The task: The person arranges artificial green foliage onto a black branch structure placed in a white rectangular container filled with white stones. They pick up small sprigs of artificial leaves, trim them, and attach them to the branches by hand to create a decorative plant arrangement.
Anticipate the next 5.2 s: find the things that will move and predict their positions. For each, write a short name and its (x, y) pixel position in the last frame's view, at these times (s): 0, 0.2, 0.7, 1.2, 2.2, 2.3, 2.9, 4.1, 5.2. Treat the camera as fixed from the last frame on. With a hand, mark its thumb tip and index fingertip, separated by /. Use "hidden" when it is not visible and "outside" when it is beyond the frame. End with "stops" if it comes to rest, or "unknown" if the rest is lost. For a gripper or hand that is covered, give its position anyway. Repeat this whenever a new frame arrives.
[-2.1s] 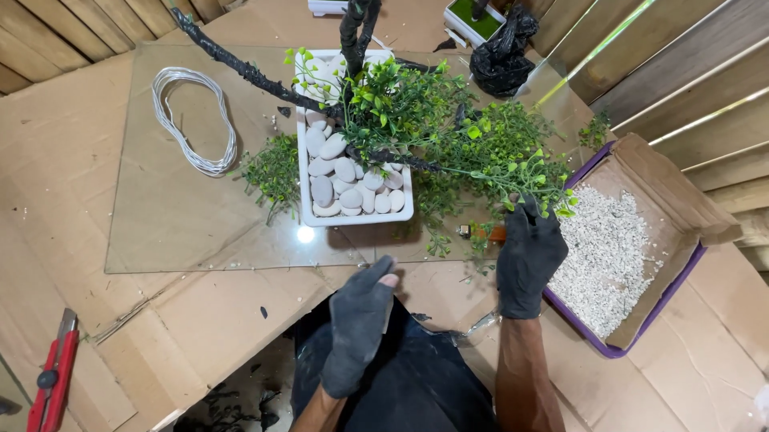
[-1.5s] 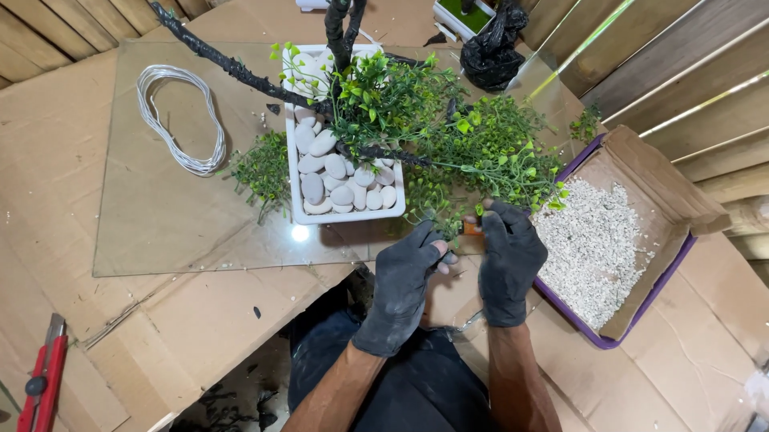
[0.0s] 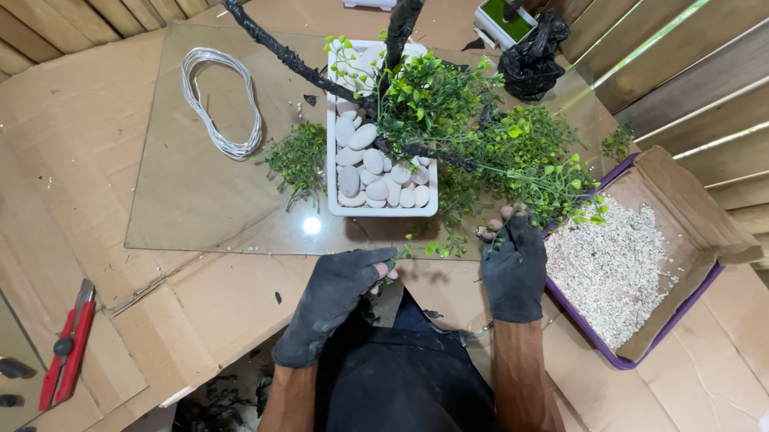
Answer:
artificial leaf sprig with wide branching stems: (501, 234) (490, 239) (471, 237) (468, 242) (436, 218) (439, 215) (478, 283) (486, 282) (396, 213)
slender artificial leaf sprig: (427, 250) (371, 241) (316, 220) (306, 229) stops
left hand: (388, 266)/(392, 250) (347, 258)/(349, 245) (296, 231)/(290, 221) (408, 282)/(413, 276) (411, 268)/(411, 254) (409, 268)/(411, 256) (420, 271)/(424, 266) (419, 239)/(419, 233) (384, 180)/(404, 183)
right hand: (514, 213)/(515, 203) (507, 216)/(507, 207) (497, 213)/(495, 204) (489, 236)/(490, 219) (441, 257)/(443, 242) (435, 257)/(437, 235) (422, 286)/(437, 246) (449, 257)/(454, 239) (455, 211)/(467, 205)

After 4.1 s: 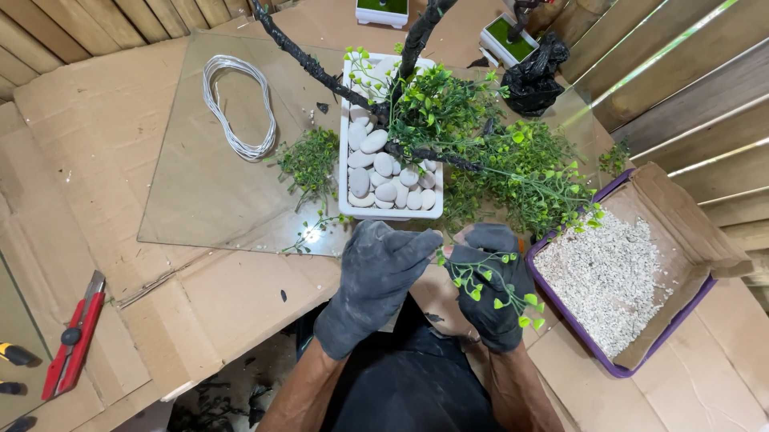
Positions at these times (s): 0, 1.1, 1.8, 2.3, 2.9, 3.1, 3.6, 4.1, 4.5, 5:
artificial leaf sprig with wide branching stems: (490, 283) (403, 219) (395, 192) (489, 253) (491, 241) (491, 235) (493, 227) (496, 225) (494, 224) (500, 220)
left hand: (427, 241)/(427, 236) (393, 187)/(412, 190) (438, 189)/(417, 188) (443, 223)/(440, 201) (437, 194)/(440, 172) (441, 178)/(433, 156) (446, 174)/(435, 152) (443, 180)/(435, 153) (446, 182)/(437, 153) (452, 185)/(445, 153)
right hand: (455, 260)/(460, 243) (461, 217)/(472, 212) (467, 221)/(474, 210) (451, 217)/(465, 210) (452, 208)/(469, 206) (454, 203)/(469, 203) (460, 197)/(468, 207) (461, 195)/(463, 201) (455, 197)/(462, 196) (449, 201)/(469, 190)

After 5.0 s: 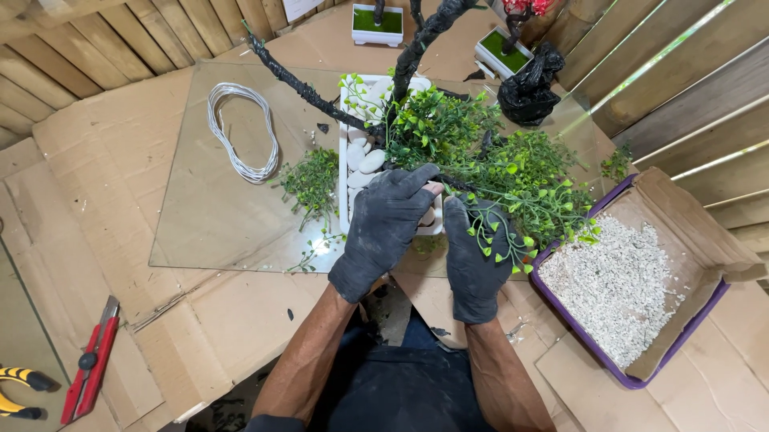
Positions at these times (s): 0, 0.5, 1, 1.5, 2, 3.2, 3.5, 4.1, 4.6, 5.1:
artificial leaf sprig with wide branching stems: (500, 233) (501, 230) (503, 230) (500, 230) (494, 230) (472, 222) (473, 221) (462, 220) (459, 218) (460, 214)
right hand: (448, 216)/(468, 204) (448, 211)/(475, 203) (445, 211)/(466, 200) (447, 211)/(463, 204) (443, 213)/(467, 206) (430, 187)/(453, 176) (440, 188)/(459, 180) (447, 189)/(457, 184) (447, 185)/(460, 182) (453, 187)/(461, 184)

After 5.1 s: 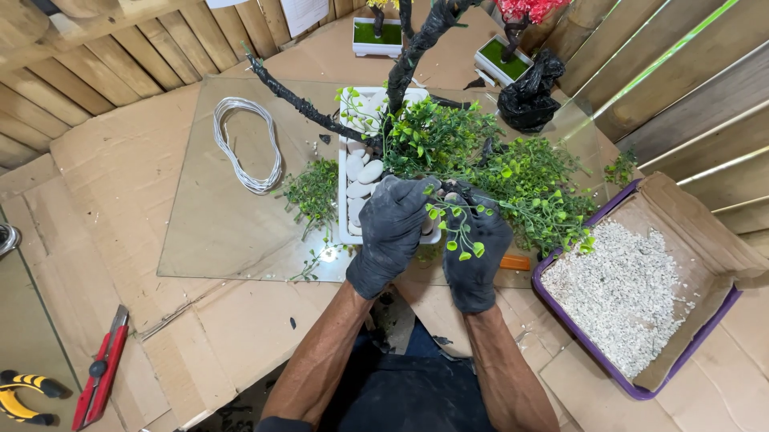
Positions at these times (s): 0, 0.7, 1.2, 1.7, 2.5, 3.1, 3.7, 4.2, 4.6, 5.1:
artificial leaf sprig with wide branching stems: (455, 221) (460, 222) (461, 219) (438, 229) (434, 239) (463, 246) (459, 238) (455, 238) (457, 229) (458, 235)
left hand: (436, 201)/(422, 181) (434, 203)/(417, 181) (434, 204)/(419, 180) (441, 216)/(425, 181) (441, 218)/(426, 183) (440, 221)/(428, 188) (435, 205)/(428, 186) (434, 198)/(429, 185) (430, 203)/(426, 184) (432, 207)/(422, 183)
right hand: (448, 194)/(456, 191) (453, 213)/(462, 205) (458, 213)/(471, 205) (444, 187)/(451, 186) (448, 190)/(453, 189) (438, 211)/(445, 198) (444, 208)/(448, 201) (442, 214)/(451, 210) (441, 198)/(450, 190) (444, 213)/(449, 208)

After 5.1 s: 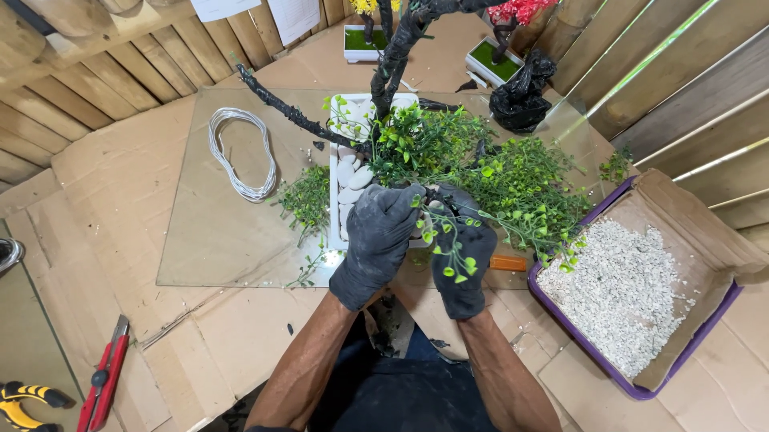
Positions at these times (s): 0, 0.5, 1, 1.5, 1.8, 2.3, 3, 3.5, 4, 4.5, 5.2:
artificial leaf sprig with wide branching stems: (447, 236) (467, 237) (473, 239) (479, 237) stops
slender artificial leaf sprig: (314, 264) (314, 264) (314, 264) (314, 264) (314, 264) (314, 264) (314, 264) (319, 259) (315, 254) (315, 252) (289, 245)
left hand: (422, 209)/(412, 186) (427, 218)/(415, 189) (421, 216)/(409, 187) (283, 270)/(271, 261) (253, 290)/(251, 283) (265, 295)/(265, 288) (295, 288)/(286, 277) (304, 287)/(299, 277) (321, 284)/(308, 278) (305, 280)/(302, 272) (273, 288)/(265, 283)
right hand: (435, 215)/(440, 210) (430, 221)/(447, 216) (454, 235)/(462, 221) (433, 272)/(440, 276) (429, 271)/(437, 279) (429, 276)/(433, 278) (423, 275)/(428, 277) (423, 276)/(426, 275) (422, 275)/(426, 274) (420, 275)/(425, 272) (435, 262)/(439, 253)

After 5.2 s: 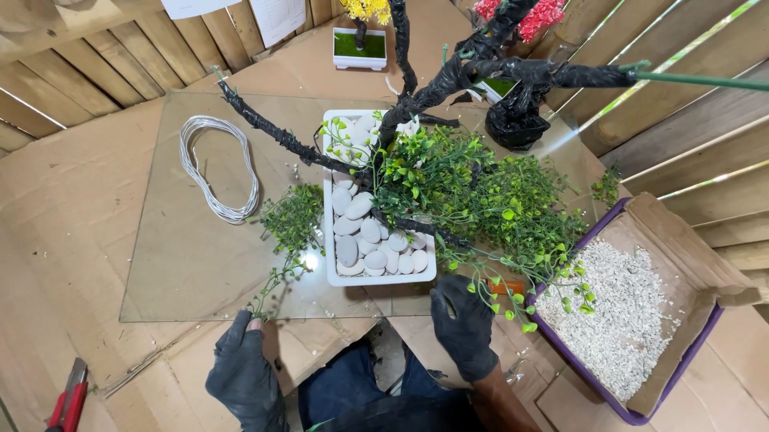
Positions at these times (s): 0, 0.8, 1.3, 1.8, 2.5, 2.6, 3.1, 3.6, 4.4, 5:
slender artificial leaf sprig: (279, 280) (306, 294) (273, 295) (300, 280) (383, 324) (384, 321) (392, 257) (404, 268) (425, 255) (420, 276)
left hand: (260, 323)/(250, 319) (290, 333)/(295, 313) (293, 349)/(294, 329) (336, 333)/(326, 310) (384, 337)/(373, 326) (383, 337)/(376, 326) (395, 323)/(402, 316) (394, 339)/(397, 327) (384, 327)/(380, 301) (369, 328)/(367, 308)
right hand: (435, 290)/(439, 281) (430, 298)/(435, 287) (430, 298)/(435, 288) (432, 314)/(435, 306) (396, 340)/(406, 309) (396, 335)/(406, 307) (419, 295)/(407, 285) (400, 324)/(406, 287) (402, 289)/(401, 299) outside/(536, 404)

